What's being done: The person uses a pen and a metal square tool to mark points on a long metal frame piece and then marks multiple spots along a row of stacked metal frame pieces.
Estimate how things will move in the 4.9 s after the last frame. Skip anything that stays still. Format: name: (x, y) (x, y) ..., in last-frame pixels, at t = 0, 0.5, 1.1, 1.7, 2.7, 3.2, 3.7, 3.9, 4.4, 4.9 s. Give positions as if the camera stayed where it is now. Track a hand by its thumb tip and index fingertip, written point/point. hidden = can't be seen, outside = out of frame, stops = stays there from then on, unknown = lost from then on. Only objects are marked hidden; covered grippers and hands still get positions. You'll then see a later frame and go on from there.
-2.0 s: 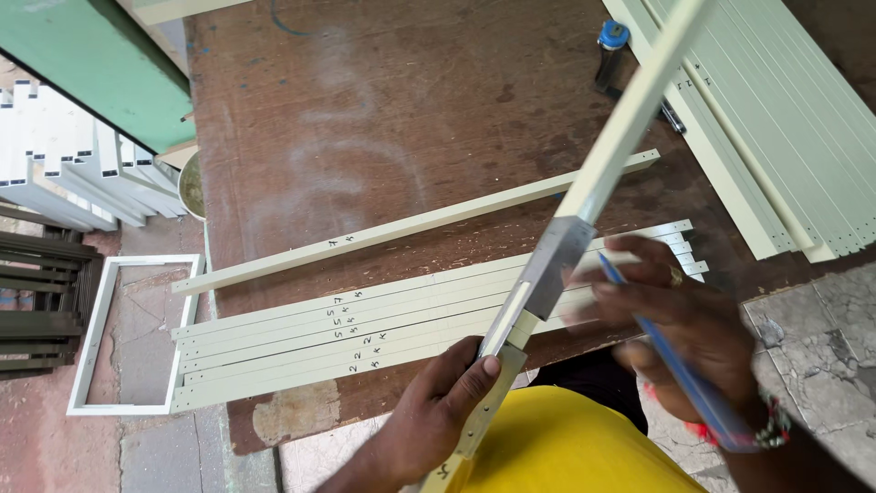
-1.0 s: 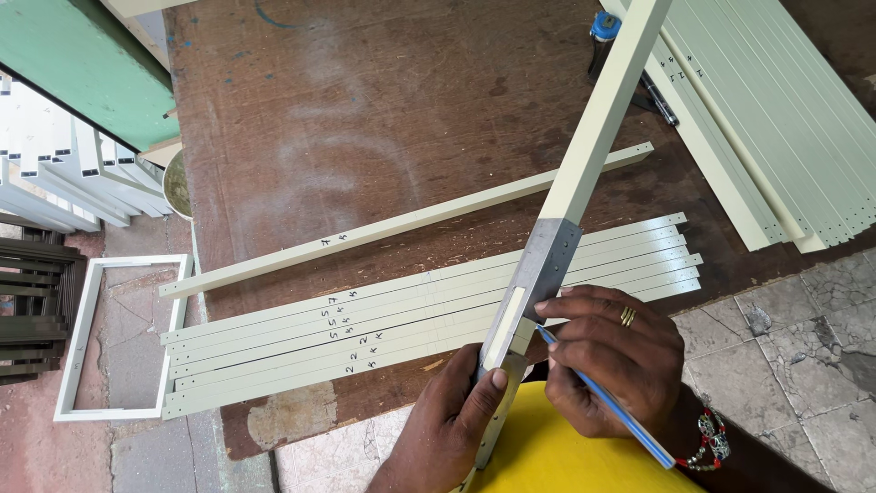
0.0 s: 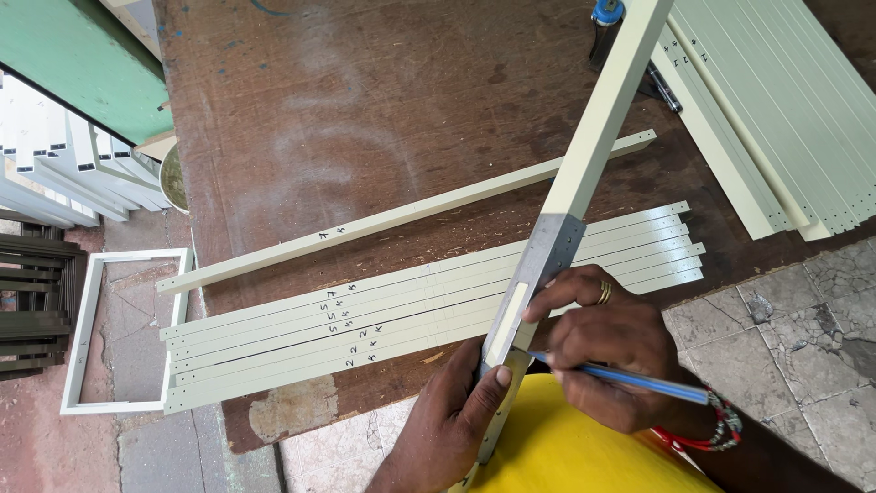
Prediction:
blue pen: (619, 375) (587, 377) (586, 357) (598, 332) (595, 358) (574, 377) (580, 394) (574, 386) (611, 342) (644, 289)
slotted metal marking template: (516, 320) (527, 314) (527, 323) (525, 325) (525, 325) (525, 321) (523, 323) (522, 319) (529, 327) (500, 348)
cream metal frame bar: (527, 290) (518, 303) (500, 317) (499, 313) (504, 309) (507, 308) (508, 307) (505, 306) (513, 308) (522, 315)
left hand: (504, 364)/(503, 346) (524, 391)/(475, 335) (524, 393)/(479, 348) (521, 392)/(472, 337) (521, 392)/(477, 343) (521, 396)/(481, 354) (521, 398)/(480, 356) (516, 397)/(479, 351) (524, 397)/(481, 350) (479, 416)/(487, 371)
right hand: (568, 364)/(566, 365) (545, 381)/(532, 370) (549, 353)/(547, 345) (555, 315)/(548, 312) (540, 326)/(530, 324) (541, 376)/(527, 365) (542, 398)/(528, 390) (531, 383)/(518, 377) (563, 333)/(556, 328) (612, 275)/(599, 259)

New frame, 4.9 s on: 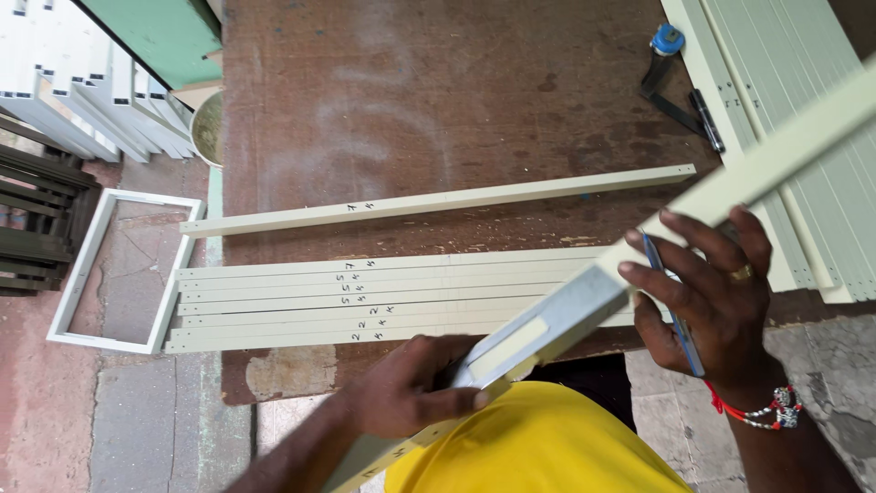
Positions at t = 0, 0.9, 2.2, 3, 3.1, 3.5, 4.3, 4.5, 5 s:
blue pen: (672, 304) (551, 252) (488, 190) (557, 284) (581, 302) (624, 310) (621, 314) stops
slotted metal marking template: (517, 342) (285, 254) (456, 189) (495, 295) (503, 315) (524, 331) (524, 341) (523, 342) (525, 348)
cream metal frame bar: (575, 304) (454, 247) (448, 262) stops
cream metal frame bar: (443, 200) (443, 200) (462, 192) (524, 311) (542, 336) (559, 363) (545, 371) stops
left hand: (490, 404)/(498, 363) (309, 325)/(304, 298) (435, 351)/(423, 316) (459, 351)/(478, 266) (473, 370)/(497, 286) (500, 390)/(513, 313) (499, 398)/(513, 329) (498, 400)/(511, 334) (502, 406)/(516, 342)
right hand: (640, 286)/(632, 268) (527, 250)/(529, 234) (487, 203)/(479, 183) (538, 279)/(519, 256) (547, 300)/(525, 269) (579, 316)/(558, 279) (582, 319)/(552, 284) (582, 327)/(552, 290) (585, 332)/(553, 296)

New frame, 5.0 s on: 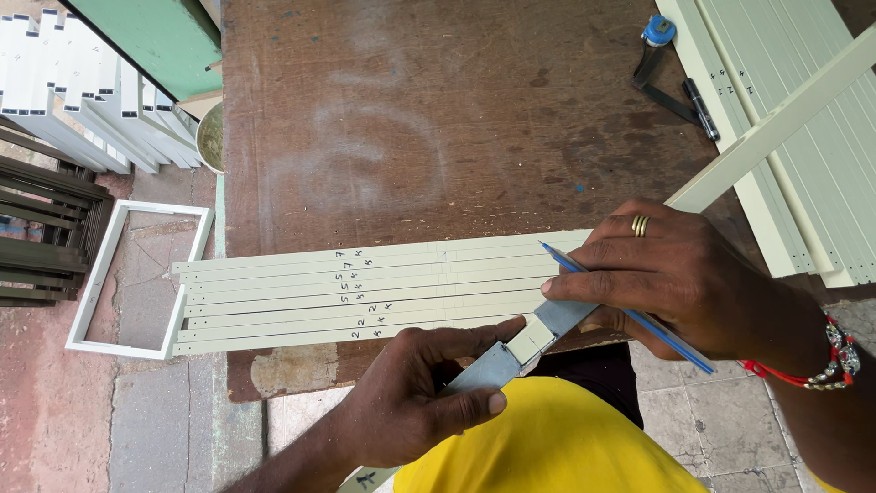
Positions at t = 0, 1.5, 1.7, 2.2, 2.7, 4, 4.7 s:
blue pen: (627, 308) (618, 390) (618, 391) (639, 390) (633, 390) (603, 378) (637, 332)
slotted metal marking template: (528, 340) (547, 314) (545, 316) (549, 316) (550, 317) (523, 305) (524, 309)
cream metal frame bar: (532, 336) (536, 297) (536, 297) (538, 300) (539, 301) (524, 296) (526, 299)
left hand: (506, 397)/(520, 336) (519, 396)/(518, 314) (518, 397)/(517, 315) (521, 398)/(516, 318) (524, 400)/(518, 319) (495, 351)/(519, 315) (497, 353)/(517, 313)
right hand: (589, 322)/(555, 286) (556, 338)/(566, 341) (557, 341)/(565, 344) (581, 362)/(569, 349) (574, 371)/(562, 361) (553, 377)/(547, 370) (583, 322)/(583, 321)

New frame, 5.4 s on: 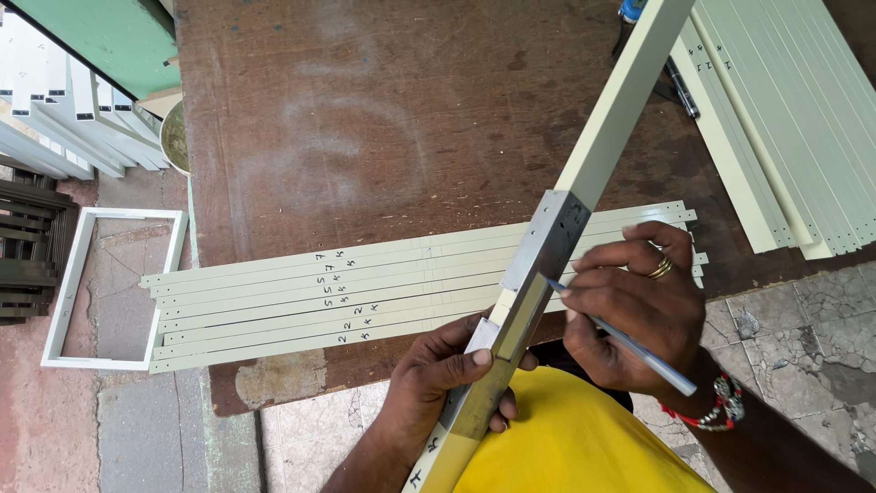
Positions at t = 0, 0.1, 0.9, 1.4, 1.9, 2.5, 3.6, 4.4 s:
blue pen: (620, 337) (617, 336) (597, 370) (626, 308) (604, 393) (686, 319) (532, 228) (760, 294)
slotted metal marking template: (517, 315) (518, 313) (519, 312) (516, 310) (518, 309) (527, 308) (374, 278) (743, 253)
cream metal frame bar: (520, 299) (521, 296) (523, 295) (516, 296) (521, 293) (529, 291) (424, 230) (484, 224)
left hand: (486, 349)/(510, 320) (484, 349)/(511, 322) (488, 344)/(512, 320) (484, 343)/(514, 313) (491, 347)/(513, 318) (502, 348)/(519, 312) (370, 298)/(358, 282) (547, 340)/(557, 292)
right hand: (567, 303)/(569, 303) (565, 301)/(567, 299) (551, 372)/(546, 368) (570, 291)/(569, 294) (548, 377)/(546, 376) (617, 278)/(605, 271) (502, 238)/(509, 214) (746, 283)/(752, 268)

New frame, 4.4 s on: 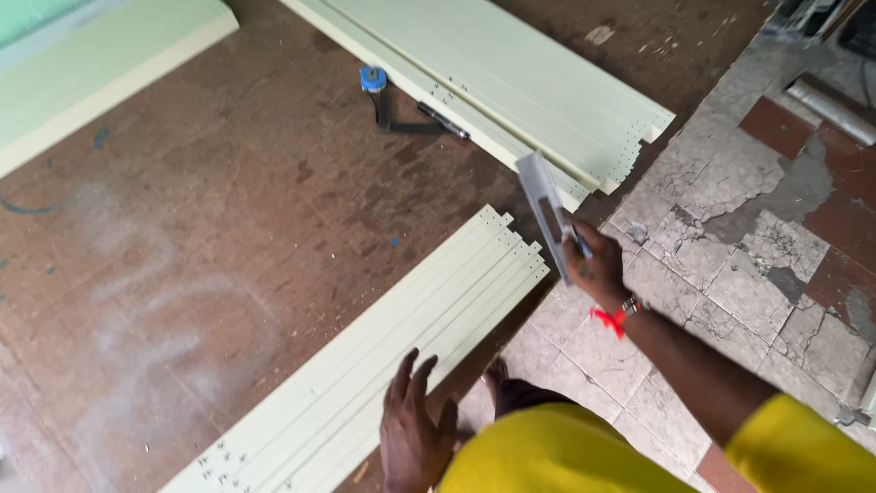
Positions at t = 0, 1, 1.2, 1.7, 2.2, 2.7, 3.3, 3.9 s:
blue pen: (579, 240) (557, 216) (563, 208) (553, 217) (541, 179) (521, 158) (514, 174) (514, 174)
slotted metal marking template: (547, 216) (503, 227) (511, 221) (497, 227) (513, 192) stops
row of numbered cream metal bars: (359, 394) (320, 418) (320, 418) (315, 417) (322, 420) (312, 425) (316, 427) (326, 427)
left hand: (449, 403)/(430, 355) (486, 343)/(438, 256) (483, 344)/(437, 257) (476, 344)/(438, 254) (479, 343)/(442, 252) (481, 345)/(442, 254) (486, 353)/(446, 261) (495, 352)/(449, 264)
right hand: (566, 235)/(563, 220) (528, 239)/(519, 230) (532, 232)/(525, 224) (524, 241)/(517, 229) (500, 240)/(484, 205) (502, 203)/(496, 204) (513, 233)/(490, 214) (535, 311)/(449, 263)

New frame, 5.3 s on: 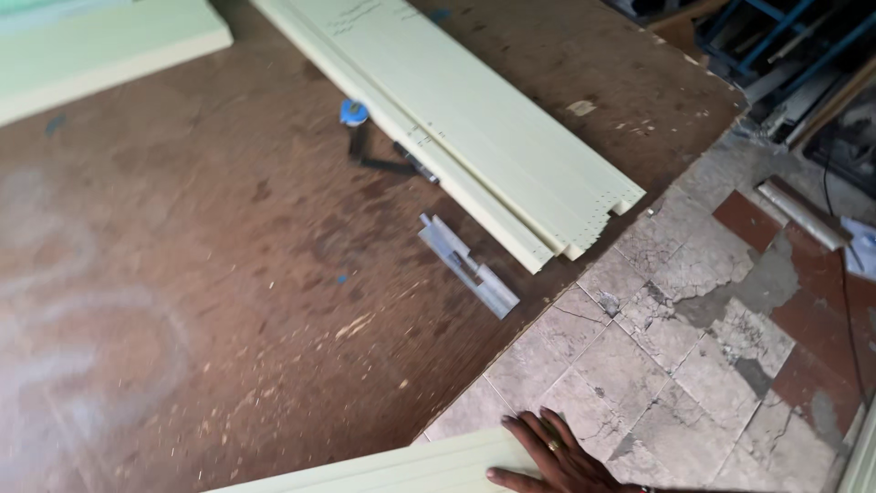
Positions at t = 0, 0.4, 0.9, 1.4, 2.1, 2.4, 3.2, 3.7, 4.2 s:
row of numbered cream metal bars: (397, 477) (378, 364) (615, 219) (638, 174) (581, 112) (562, 108) (545, 96) (535, 120) (576, 120)
black marker: (416, 162) (416, 162) (416, 162) (416, 162) (416, 162) (415, 138) (507, 83) stops
left hand: (466, 435)/(493, 409) (565, 376)/(570, 359) (648, 307)/(632, 298) (665, 284)/(642, 274) (461, 207)/(453, 189) (410, 155)/(395, 130) (486, 199)/(447, 190) (493, 235)/(460, 214) (404, 179)/(396, 170)
right hand: outside/(494, 471) (583, 417)/(578, 379) (692, 365)/(686, 338) (689, 318)/(707, 281) (636, 225)/(648, 181) (622, 225)/(636, 182) (599, 147)/(616, 137) (611, 187)/(617, 169) (637, 292)/(631, 287)

